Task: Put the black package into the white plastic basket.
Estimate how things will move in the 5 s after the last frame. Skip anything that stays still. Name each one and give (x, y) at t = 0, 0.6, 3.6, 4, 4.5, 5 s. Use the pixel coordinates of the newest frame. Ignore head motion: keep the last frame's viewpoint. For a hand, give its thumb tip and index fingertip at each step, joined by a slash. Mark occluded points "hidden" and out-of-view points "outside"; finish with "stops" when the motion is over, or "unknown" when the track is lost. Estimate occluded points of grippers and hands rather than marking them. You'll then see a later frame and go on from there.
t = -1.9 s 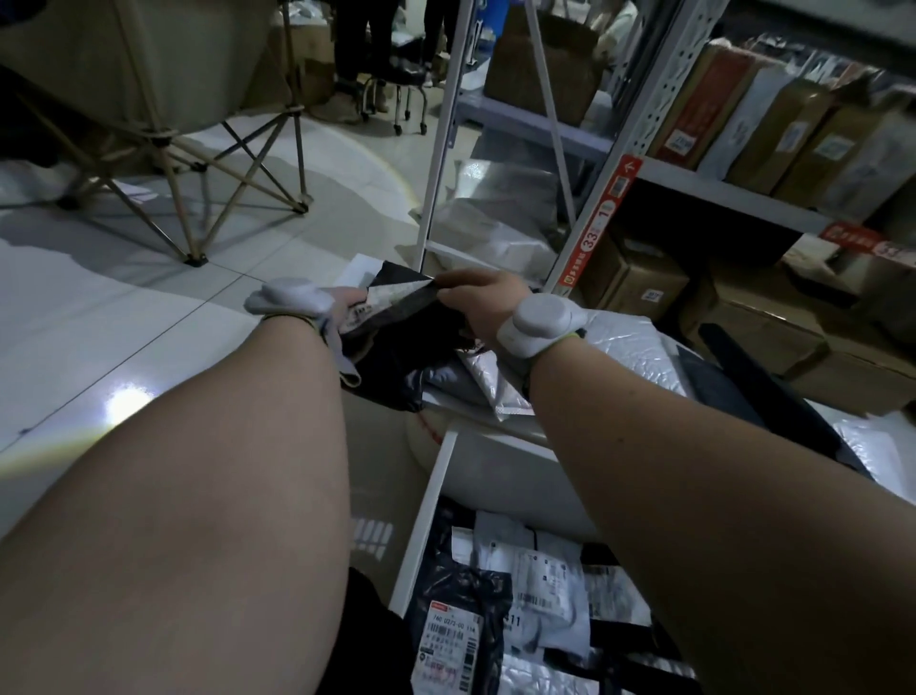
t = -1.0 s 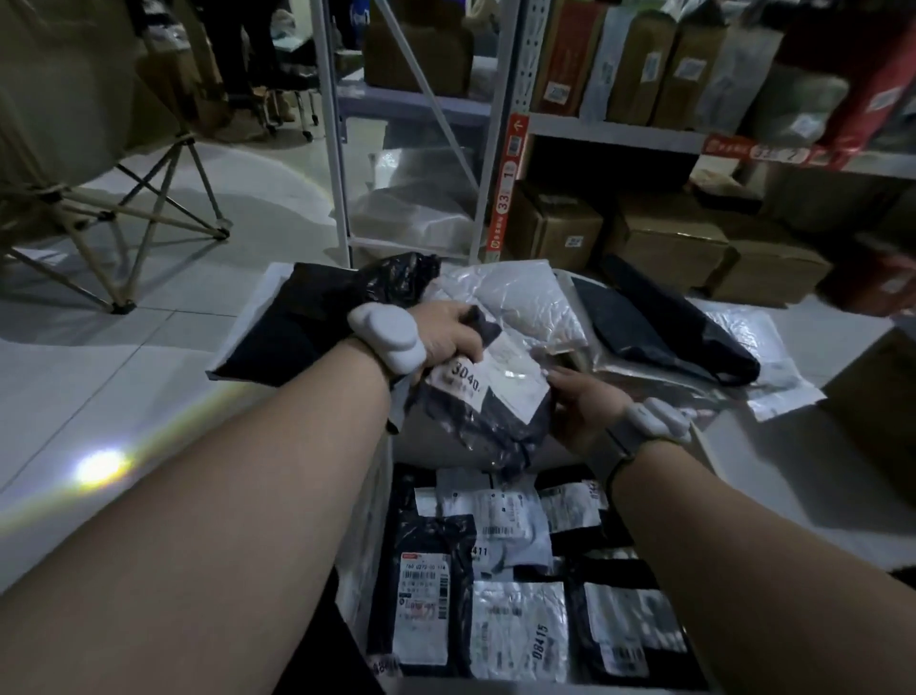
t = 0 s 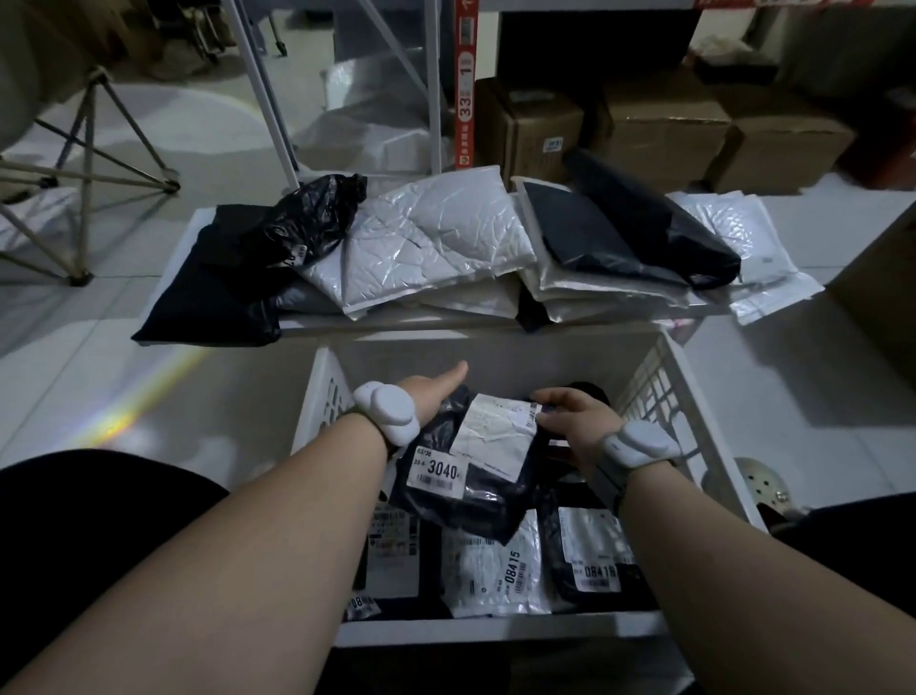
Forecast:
dark plastic mailer labeled 3040: (472, 461) (479, 461) (508, 549) (509, 552) (513, 525) (513, 525)
left hand: (466, 360)/(455, 383) (479, 417)/(490, 399) (441, 481)/(438, 482) (454, 517)/(455, 507) (459, 493)/(454, 478) (486, 444)/(484, 428)
right hand: (536, 419)/(531, 403) (536, 399)/(525, 432) (585, 507)/(588, 501) (544, 518)/(540, 503) (552, 513)/(548, 502) (545, 442)/(543, 436)

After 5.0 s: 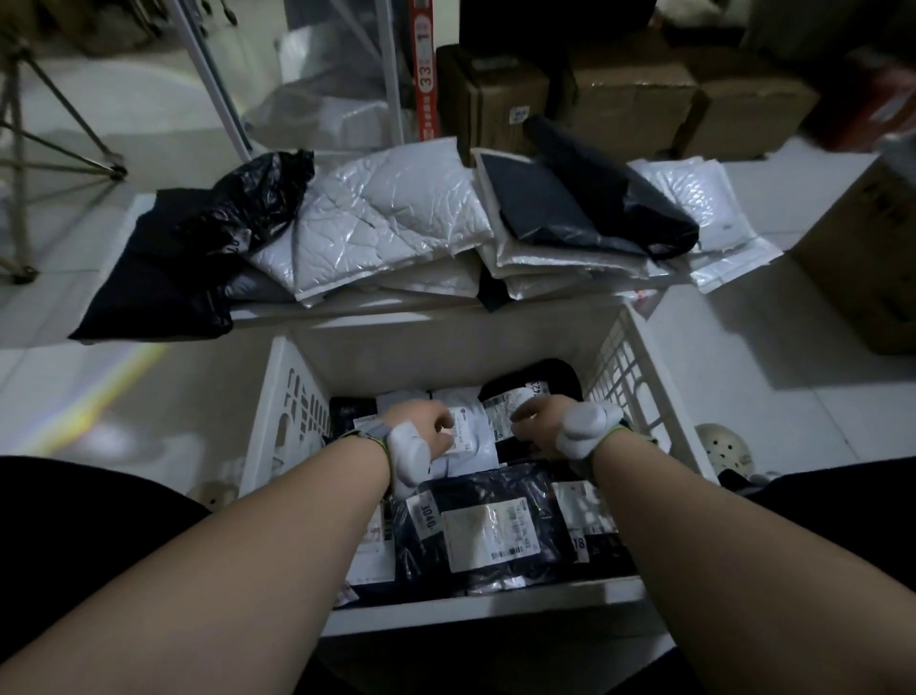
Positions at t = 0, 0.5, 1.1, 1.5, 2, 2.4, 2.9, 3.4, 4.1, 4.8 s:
long black package: (613, 191) (613, 191) (613, 191) (619, 189) (601, 190) (604, 191) (628, 129) (594, 186) (536, 315) (510, 389)
left hand: (451, 427)/(450, 411) (497, 301)/(488, 276) (622, 208)/(610, 173) (636, 184)/(593, 181) (643, 161)/(605, 193) (616, 165)/(617, 189) (625, 144)/(629, 137) (525, 230)/(542, 201) (389, 385)/(424, 340) (463, 402)/(458, 358)
right hand: (511, 421)/(510, 415) (576, 284)/(568, 286) (719, 223)/(706, 222) (712, 200)/(706, 198) (676, 184)/(677, 202) (662, 181)/(663, 187) (695, 131)/(676, 160) (632, 182)/(596, 199) (580, 301)/(558, 306) (513, 378)/(531, 362)

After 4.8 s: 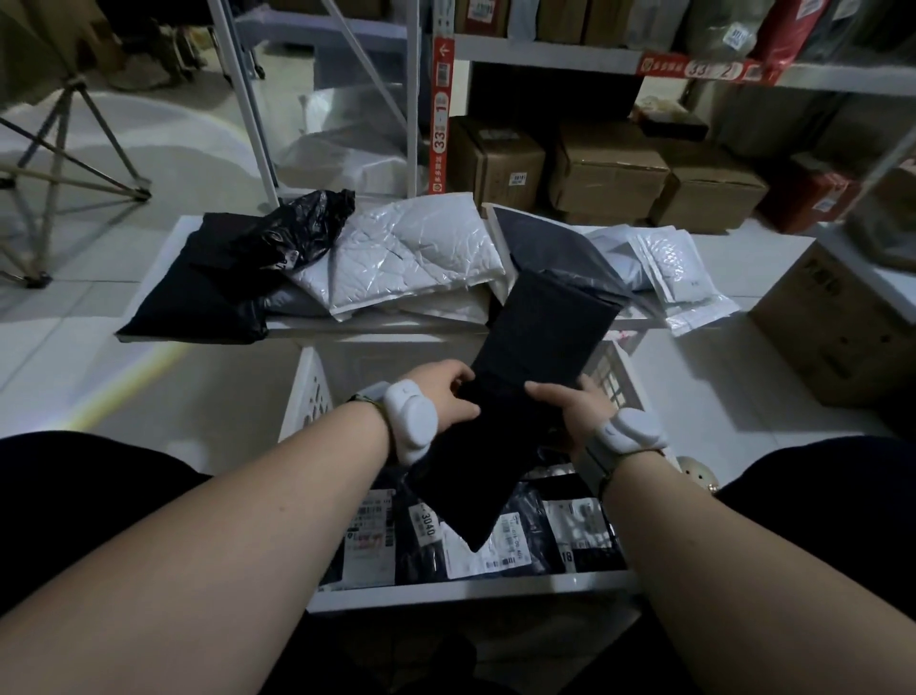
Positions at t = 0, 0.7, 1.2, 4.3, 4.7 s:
long black package: (512, 404) (477, 398) (462, 386) (493, 423) (498, 428)
left hand: (477, 406)/(472, 370) (508, 433)/(482, 366) (467, 398)/(458, 366) (410, 435)/(399, 425) (413, 441)/(405, 422)
right hand: (521, 387)/(535, 377) (496, 361)/(488, 371) (506, 358)/(496, 360) (569, 410)/(566, 421) (564, 423)/(565, 433)

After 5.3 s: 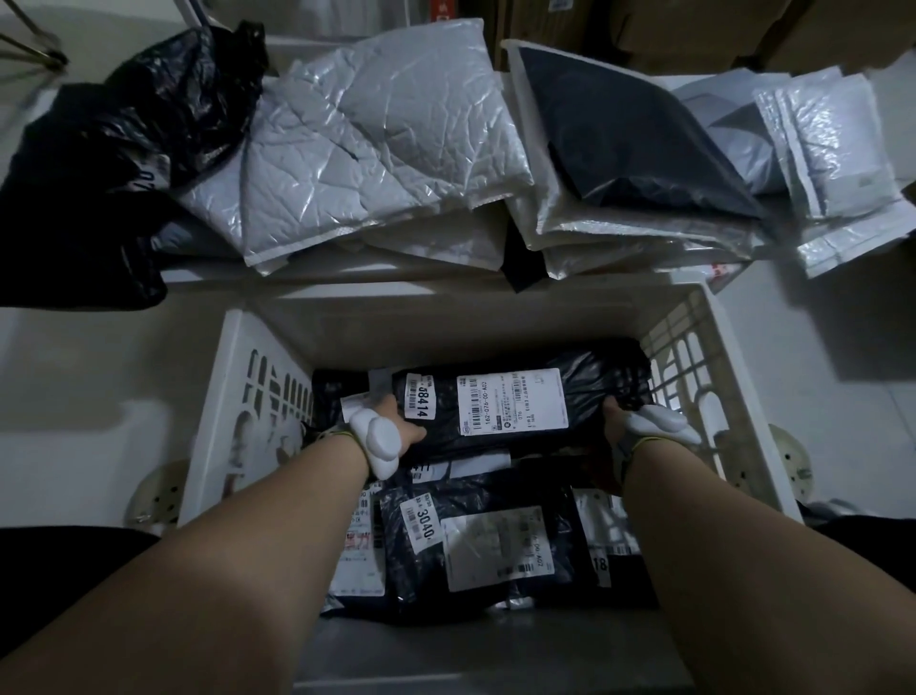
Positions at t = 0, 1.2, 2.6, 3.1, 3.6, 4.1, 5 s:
small crinkled glossy black package: (176, 106) (176, 106) (197, 105) (196, 61) (328, 66) (488, 351) (490, 388)
left hand: (424, 429)/(400, 415) (439, 366)/(446, 353) (174, 181)/(137, 110) (51, 55)/(68, 41) outside (365, 339)/(429, 323) (421, 432)/(398, 393)
right hand: (603, 395)/(598, 421) (584, 344)/(571, 381) (239, 125)/(258, 152) (250, 108)/(283, 142) outside/(433, 123) (547, 332)/(540, 362) (583, 415)/(596, 408)

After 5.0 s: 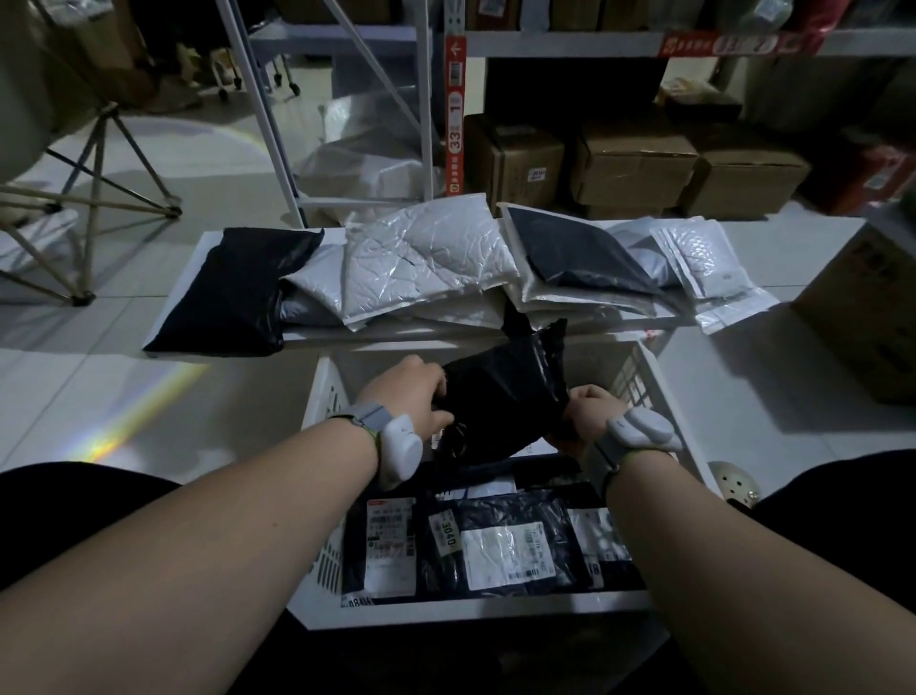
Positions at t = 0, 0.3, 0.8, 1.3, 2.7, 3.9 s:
small crinkled glossy black package: (498, 398) (486, 398) (456, 403) (481, 396) (481, 415) (460, 417)
left hand: (457, 413)/(441, 393) (500, 398)/(472, 372) (476, 356)/(475, 391) (468, 381)/(460, 395) (455, 349)/(438, 369) (411, 361)/(393, 378)
right hand: (559, 415)/(565, 402) (525, 411)/(535, 405) (506, 414)/(491, 402) (527, 377)/(533, 406) (536, 366)/(538, 386) (531, 379)/(539, 403)

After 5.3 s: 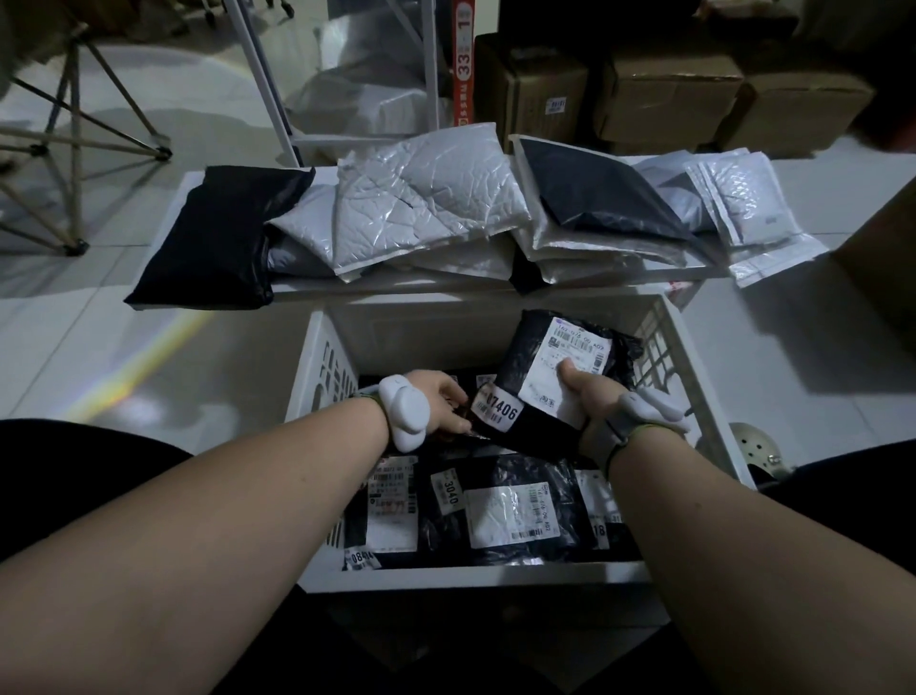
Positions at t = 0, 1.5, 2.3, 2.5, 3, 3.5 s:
small crinkled glossy black package: (558, 380) (603, 475) (603, 488) stops
left hand: (469, 422)/(462, 398) (490, 404)/(488, 411) (488, 405)/(488, 414) (490, 403)/(486, 412) (487, 386)/(484, 395) (479, 338)/(478, 349)
right hand: (547, 355)/(553, 388) (622, 433)/(623, 426) (591, 458)/(594, 439) (585, 443)/(593, 429) (576, 420)/(573, 409) (566, 377)/(567, 365)

